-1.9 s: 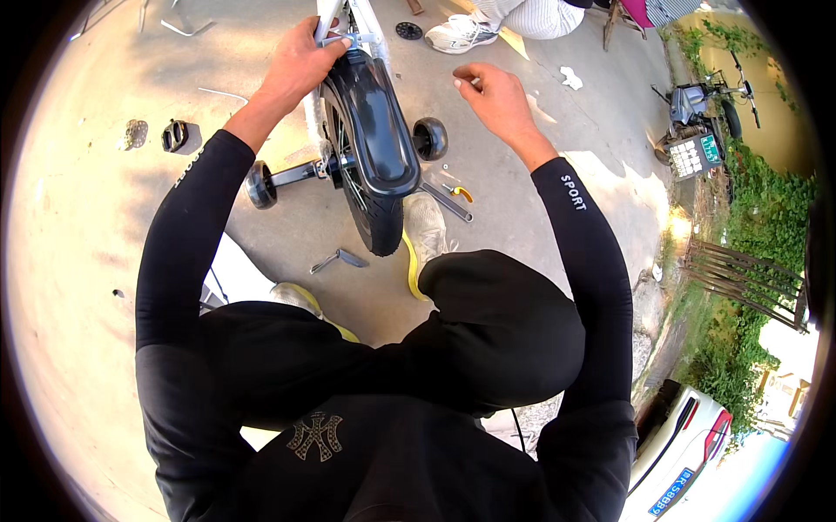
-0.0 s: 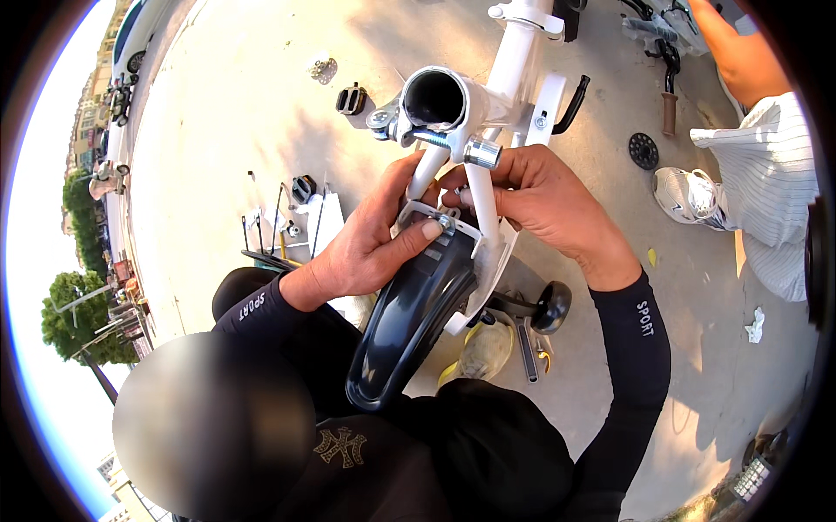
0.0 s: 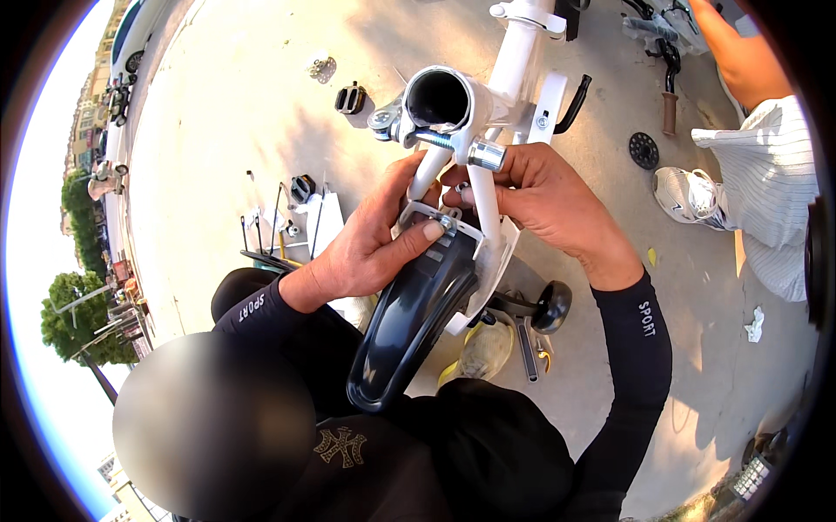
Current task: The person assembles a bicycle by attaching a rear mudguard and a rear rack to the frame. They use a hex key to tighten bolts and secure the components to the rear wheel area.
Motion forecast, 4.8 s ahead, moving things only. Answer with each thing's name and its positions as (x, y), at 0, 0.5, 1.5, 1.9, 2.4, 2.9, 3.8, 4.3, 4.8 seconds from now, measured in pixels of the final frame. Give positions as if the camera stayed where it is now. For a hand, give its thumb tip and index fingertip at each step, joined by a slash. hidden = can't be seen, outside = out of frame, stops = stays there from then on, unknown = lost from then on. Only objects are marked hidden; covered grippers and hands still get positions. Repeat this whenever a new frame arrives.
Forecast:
right hand: (466, 192)/(444, 181) (470, 202)/(452, 195) (466, 213)/(452, 202) (462, 211)/(451, 200) (468, 218)/(458, 204) (467, 210)/(457, 197) (456, 185)/(454, 186) (437, 191)/(443, 201) (455, 197)/(455, 204)

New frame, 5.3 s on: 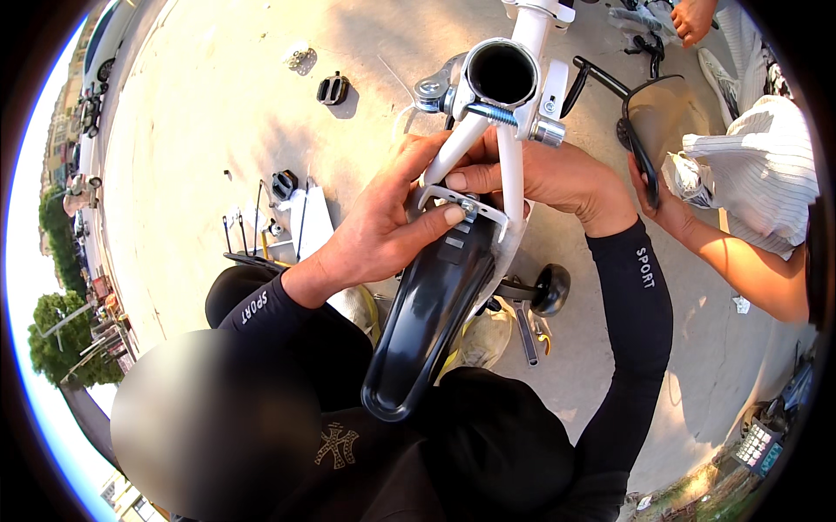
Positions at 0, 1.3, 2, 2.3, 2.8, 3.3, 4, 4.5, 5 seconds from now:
black plastic rear mudguard: (423, 311) (424, 315) (424, 304) (431, 306) (427, 312) (427, 312) (445, 319) (469, 305) (515, 292)
white children's bicycle: (504, 137) (505, 133) (490, 137) (502, 132) (507, 131) (509, 134) (507, 117) (514, 111) (530, 102)
left hand: (459, 212)/(464, 136) (457, 211)/(466, 133) (441, 208)/(436, 129) (458, 206)/(460, 131) (459, 212)/(465, 135) (459, 212)/(466, 137) (480, 206)/(482, 137) (487, 194)/(488, 138) (523, 185)/(530, 157)
right hand: (454, 178)/(443, 176) (454, 181)/(443, 177) (465, 194)/(448, 189) (485, 191)/(454, 169) (479, 192)/(461, 183) (480, 202)/(462, 183) (505, 189)/(494, 163) (531, 155)/(522, 139) (634, 278)/(642, 242)

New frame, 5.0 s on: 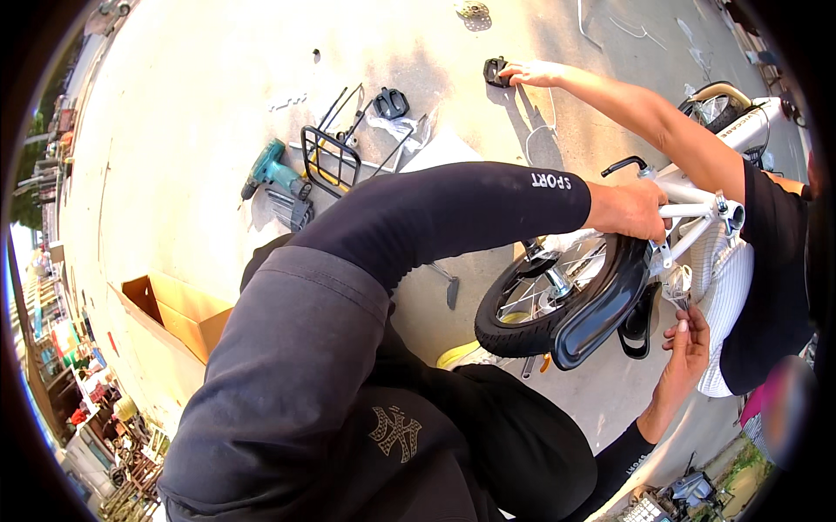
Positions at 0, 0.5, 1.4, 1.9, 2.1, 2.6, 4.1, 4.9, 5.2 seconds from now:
metal T-handle socket wrench: hidden (337, 154) (337, 154) (337, 154) (354, 167) hidden (659, 368) (644, 396) (648, 400)
black plastic rear mudguard: (609, 307) (633, 294) (631, 316) (617, 337) (614, 316) (604, 304) (609, 314) (603, 311) (604, 309)
white children's bicycle: (686, 209) (692, 200) (683, 200) (594, 301) (665, 213) (664, 198) (670, 205) (668, 207) (658, 208)
left hand: (659, 245)/(660, 231) (674, 255)/(667, 241) (676, 260)/(676, 254) (672, 261)/(672, 255) (658, 258)/(656, 254) (661, 219)/(654, 238) (644, 251)/(660, 247) (623, 233)/(657, 223) (630, 213)/(632, 220)
right hand: (684, 321)/(689, 305) (539, 358)/(526, 319) (375, 173)/(375, 164) (393, 182)/(396, 175) (397, 208)/(398, 197) (396, 203)/(407, 198) (625, 464)/(655, 438) (608, 475)/(630, 462) (624, 467)/(639, 449)

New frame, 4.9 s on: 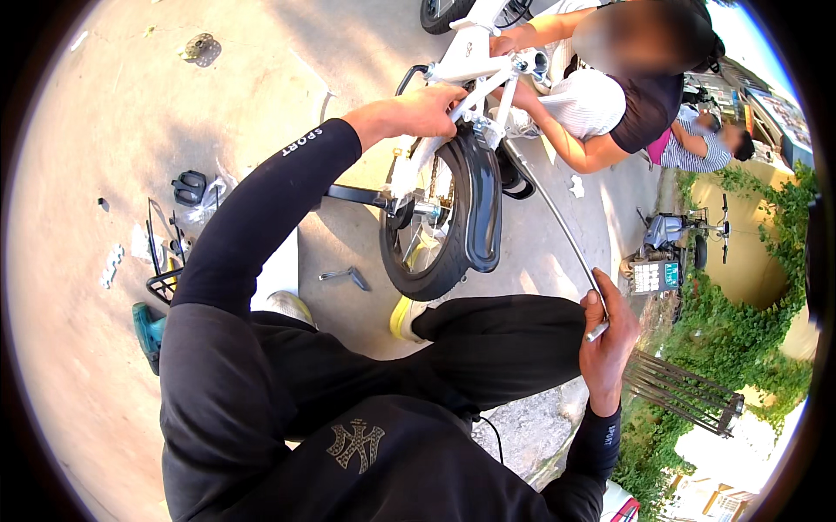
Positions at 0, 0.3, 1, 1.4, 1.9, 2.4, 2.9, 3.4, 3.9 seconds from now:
metal T-handle socket wrench: (564, 228) (569, 225) (478, 247) (541, 216) (541, 216) (467, 237) (466, 240) (573, 243) (555, 199)
black plastic rear mudguard: (482, 202) (482, 201) (482, 201) (475, 191) (481, 187) (472, 192) (467, 194) (475, 195) (482, 193)
left hand: (448, 132)/(468, 102) (441, 112)/(446, 115) (441, 105)/(436, 134) (445, 111)/(422, 132) (441, 113)/(431, 127) (451, 109)/(429, 123) (461, 116)/(429, 124) (465, 119)/(440, 119) (472, 118)/(443, 118)
right hand: (592, 294)/(598, 274) (597, 279)/(594, 260) (478, 287)/(477, 274) (493, 208)/(470, 200) (480, 169)/(462, 169) (450, 281)/(464, 267) (457, 281)/(465, 266) (604, 289)/(599, 266) (589, 278)/(589, 243)

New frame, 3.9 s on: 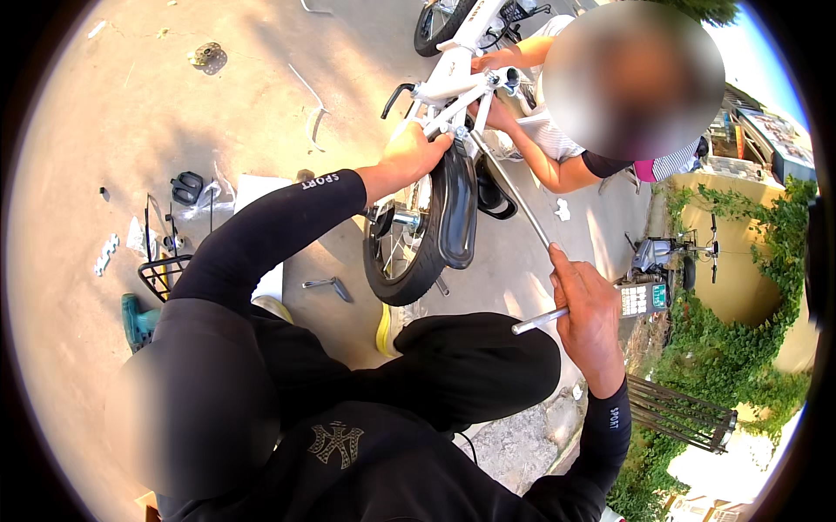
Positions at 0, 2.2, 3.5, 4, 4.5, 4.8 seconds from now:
left hand: (451, 136)/(425, 137) (448, 141)/(429, 139) (448, 139)/(429, 135) (454, 138)/(432, 139) (453, 135)/(437, 124) (446, 135)/(438, 128)
right hand: (558, 283)/(555, 247) (557, 252)/(598, 231) (547, 278)/(547, 279) (564, 263)/(623, 251) (567, 281)/(595, 244) (555, 281)/(583, 245)

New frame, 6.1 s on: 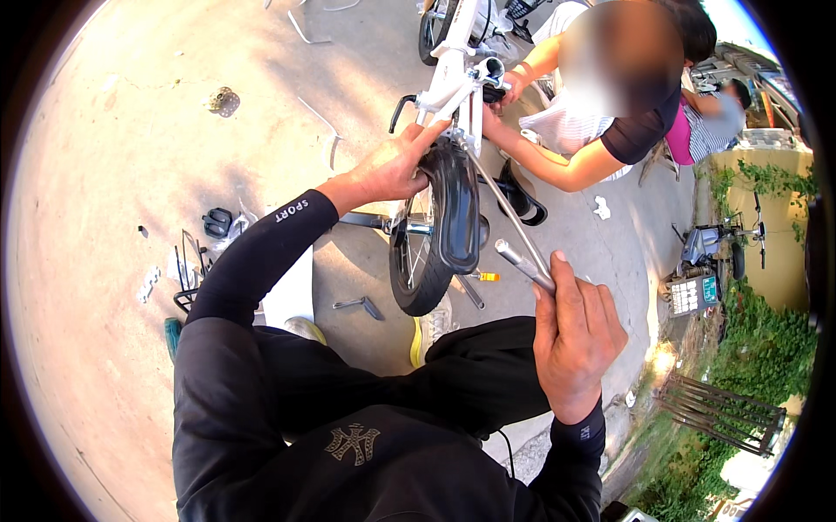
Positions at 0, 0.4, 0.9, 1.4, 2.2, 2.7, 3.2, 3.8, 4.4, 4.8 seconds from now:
metal T-handle socket wrench: (512, 215) (511, 220) (517, 209) (511, 219) (513, 212) (510, 208) (513, 207) (504, 191) stops
black plastic rear mudguard: (456, 209) (451, 210) (454, 208) (460, 210) (473, 212) stops
left hand: (418, 173)/(446, 116) (433, 162)/(455, 125) (439, 156)/(450, 129) (441, 158)/(453, 132) (440, 154)/(454, 130) (432, 156)/(452, 126) (429, 167)/(444, 115) (439, 151)/(440, 140) (440, 156)/(443, 151) (442, 159)/(443, 153)
right hand: (538, 292)/(559, 252) (535, 295)/(556, 259) (539, 284)/(571, 239) (551, 295)/(564, 254) (554, 285)/(578, 242) (551, 268)/(593, 233) (571, 281)/(573, 230) (561, 260)/(552, 220) (548, 262)/(535, 228) (533, 260)/(532, 225)

